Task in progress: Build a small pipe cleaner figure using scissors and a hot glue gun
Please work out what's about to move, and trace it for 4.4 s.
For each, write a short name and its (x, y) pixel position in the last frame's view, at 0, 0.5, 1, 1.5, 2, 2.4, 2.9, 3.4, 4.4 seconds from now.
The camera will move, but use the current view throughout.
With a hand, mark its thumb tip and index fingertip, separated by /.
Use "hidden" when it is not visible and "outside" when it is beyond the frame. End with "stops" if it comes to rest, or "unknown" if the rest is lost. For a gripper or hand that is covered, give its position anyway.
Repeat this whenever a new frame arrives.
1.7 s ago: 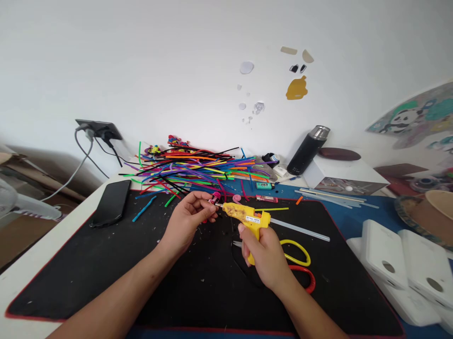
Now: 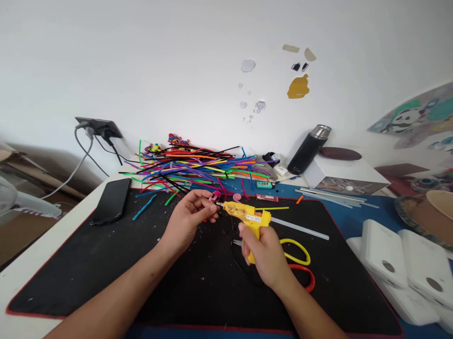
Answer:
yellow hot glue gun: (249, 217) (248, 215) (269, 206) (322, 235) (317, 240) (311, 240) stops
short black pipe cleaner piece: hidden hidden hidden hidden hidden hidden (230, 233) (228, 232) (224, 212)
right hand: (234, 221)/(246, 244) (235, 220)/(240, 237) (258, 207)/(251, 217) (316, 231)/(298, 237) (322, 246)/(320, 267) (267, 269)/(271, 281) (234, 233)/(231, 233) (231, 233)/(230, 233) (222, 209)/(227, 215)

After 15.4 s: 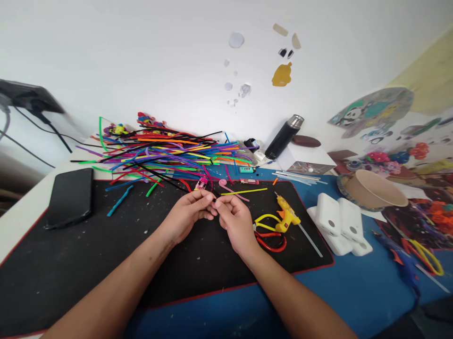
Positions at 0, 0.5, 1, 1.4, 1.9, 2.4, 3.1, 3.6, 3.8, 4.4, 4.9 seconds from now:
left hand: (215, 197)/(214, 201) (215, 197)/(214, 202) (218, 200)/(214, 203) (217, 199)/(212, 203) (216, 198)/(211, 203) (216, 197)/(210, 203) (218, 200)/(211, 206) (219, 201)/(213, 207) (220, 203)/(214, 207) (220, 209)/(222, 202) (221, 211)/(219, 206)
right hand: (216, 201)/(217, 204) (216, 201)/(217, 204) (216, 202)/(217, 205) (216, 203)/(216, 206) (216, 204)/(214, 207) (220, 205)/(217, 216) (216, 215)/(215, 219) (217, 208)/(219, 212) (218, 206)/(218, 211) (222, 205)/(221, 212) (222, 206)/(221, 213)

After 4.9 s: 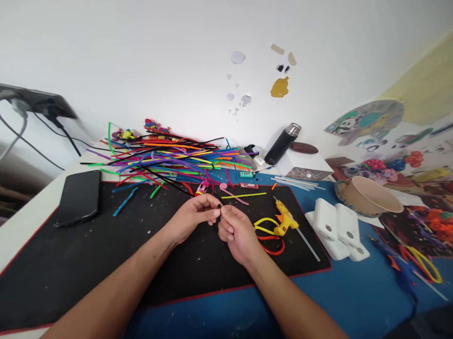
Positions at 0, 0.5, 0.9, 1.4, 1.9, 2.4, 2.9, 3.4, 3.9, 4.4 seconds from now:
small black pipe cleaner figure: (219, 207) (220, 208) (218, 204) (220, 206) (219, 206) (218, 205) (219, 207) (238, 224) (279, 226) (294, 232)
short black pipe cleaner piece: hidden hidden (222, 207) (224, 205) (229, 204) (232, 205) hidden hidden hidden hidden
left hand: (221, 213)/(219, 208) (222, 211)/(218, 209) (220, 204)/(216, 207) (223, 207)/(219, 209) (222, 208)/(217, 208) (221, 207)/(216, 208) (222, 208)/(217, 211) (240, 221)/(232, 221) (285, 225)/(276, 225) (305, 233)/(290, 232)
right hand: (222, 207)/(222, 215) (221, 208)/(220, 217) (226, 206)/(224, 212) (227, 205)/(226, 210) (233, 204)/(233, 209) (238, 209)/(238, 213) (285, 227)/(283, 235) (290, 222)/(284, 231) (289, 220)/(283, 230) (294, 219)/(296, 240)

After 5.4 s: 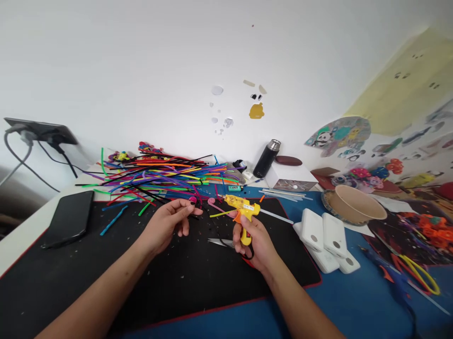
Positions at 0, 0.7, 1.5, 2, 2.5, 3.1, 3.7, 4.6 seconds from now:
yellow hot glue gun: (244, 207) (236, 211) (228, 216) (227, 216) (227, 216) (227, 216) (228, 216) (274, 223)
left hand: (196, 204)/(191, 210) (199, 206)/(193, 214) (201, 210)/(194, 216) (202, 211)/(195, 216) (202, 211)/(196, 216) (202, 211)/(196, 218) (203, 213)/(196, 218) (194, 210)/(189, 215)
right hand: (242, 214)/(231, 214) (232, 215)/(224, 228) (224, 221)/(220, 239) (222, 220)/(220, 240) (223, 220)/(221, 241) (223, 220)/(222, 240) (222, 219)/(219, 235) (273, 221)/(258, 233)

